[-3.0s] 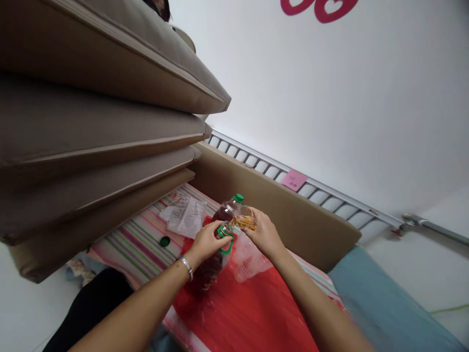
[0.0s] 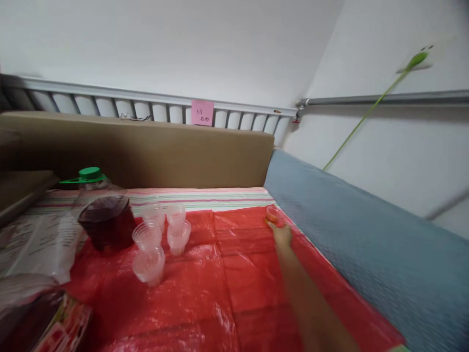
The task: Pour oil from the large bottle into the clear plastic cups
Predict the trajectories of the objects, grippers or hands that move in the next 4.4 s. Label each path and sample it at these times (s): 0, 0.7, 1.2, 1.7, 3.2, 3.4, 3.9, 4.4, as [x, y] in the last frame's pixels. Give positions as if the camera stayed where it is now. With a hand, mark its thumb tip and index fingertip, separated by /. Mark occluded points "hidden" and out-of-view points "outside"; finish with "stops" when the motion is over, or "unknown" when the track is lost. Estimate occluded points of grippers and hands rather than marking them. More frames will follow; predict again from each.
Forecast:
clear plastic cup: [275, 216] hidden hidden [165, 252] outside outside outside outside

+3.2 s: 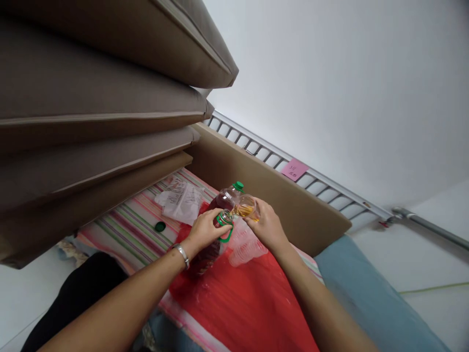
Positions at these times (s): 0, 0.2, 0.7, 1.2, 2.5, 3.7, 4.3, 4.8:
clear plastic cup: [248, 208] [247, 207] [244, 205] [241, 208] [255, 258] hidden hidden hidden
left hand: [229, 226]/[227, 214] [230, 226]/[228, 214] [230, 227]/[228, 214] [229, 226]/[227, 213] [231, 225]/[227, 215] [206, 276]/[198, 317] [220, 255]/[214, 302] [245, 260]/[237, 248]
right hand: [247, 216]/[248, 199] [248, 215]/[247, 198] [252, 212]/[247, 194] [245, 212]/[245, 196] [244, 256]/[252, 249] [274, 293]/[257, 298] [297, 295]/[277, 316] [306, 310]/[280, 321]

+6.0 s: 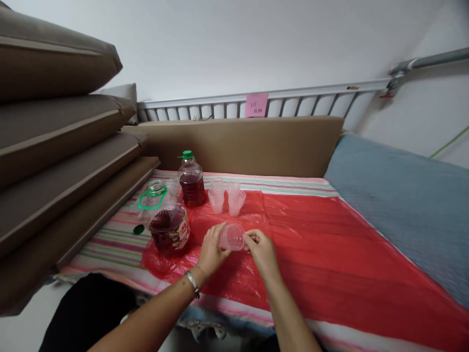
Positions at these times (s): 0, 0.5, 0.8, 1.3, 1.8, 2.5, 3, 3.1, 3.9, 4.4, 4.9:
clear plastic cup: hidden hidden hidden [224, 237] [235, 230] [223, 217] stops
clear plastic cup: [233, 237] [252, 232] stops
stack of clear plastic cups: [229, 238] [215, 228] [215, 230] [219, 239] [203, 226] [214, 242] [206, 234] [207, 233] [209, 234] [210, 225] [210, 225]
clear plastic cup: hidden hidden hidden hidden hidden [217, 240] [236, 241] [235, 243] [239, 244] stops
clear plastic cup: hidden hidden hidden hidden hidden hidden hidden hidden [254, 221] [262, 213] [253, 215]
left hand: [229, 246]/[226, 223] [220, 235]/[211, 217] [221, 237]/[211, 218] [221, 246]/[217, 226] [211, 231]/[200, 218] [218, 247]/[209, 228] [213, 237]/[201, 221] [213, 236]/[202, 221] [215, 239]/[204, 221] [216, 228]/[206, 215] [214, 234]/[203, 215]
right hand: [244, 232]/[245, 236] [263, 230]/[264, 233] [261, 227]/[263, 227] [232, 229]/[231, 232] [242, 229]/[242, 222] [223, 231]/[222, 233] [245, 233]/[245, 236] [244, 237]/[243, 239] [261, 217]/[263, 218] [268, 212]/[270, 214] [267, 215]/[269, 213]

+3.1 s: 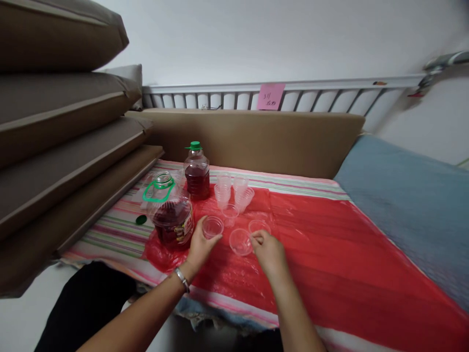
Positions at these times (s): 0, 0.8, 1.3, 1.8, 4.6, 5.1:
large open oil bottle with green handle: [172, 216] [172, 216] [172, 216] [172, 216] [139, 206] [152, 223]
clear plastic cup: hidden [267, 222] [271, 212] [261, 214] stops
left hand: [220, 233]/[208, 216] [221, 236]/[211, 217] [222, 224]/[212, 210] [219, 231]/[209, 210] [143, 239]/[153, 237] [120, 235]/[151, 243]
right hand: [253, 237]/[252, 239] [275, 219]/[275, 219] [278, 212]/[279, 214] [276, 215]/[278, 213] [97, 128]/[108, 141] [9, 75]/outside

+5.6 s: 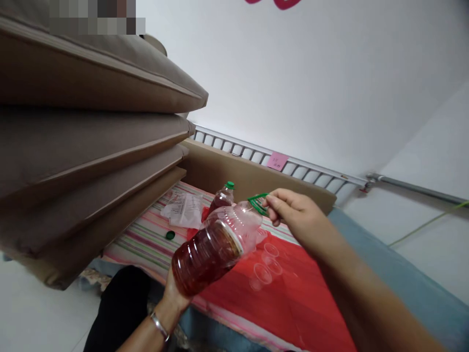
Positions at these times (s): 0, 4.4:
large open oil bottle with green handle: [218, 247] [215, 270]
right hand: [265, 196]/[267, 209] [271, 271]/[266, 281]

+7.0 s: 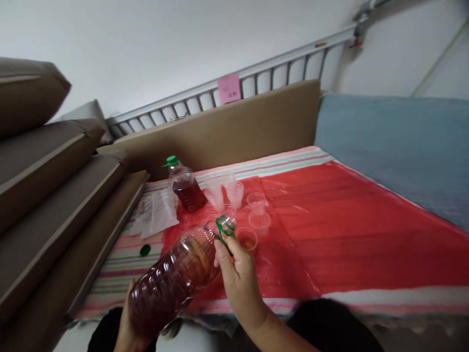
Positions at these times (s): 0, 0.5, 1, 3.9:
large open oil bottle with green handle: [178, 275] [164, 259] [128, 287] [157, 270]
left hand: [144, 278]/[150, 281] [162, 265]/[171, 260] [146, 271]/[146, 253] [158, 257]/[142, 234]
right hand: [218, 241]/[216, 259] [143, 212]/[149, 242] [142, 234]/[150, 255] [181, 244]/[171, 238]

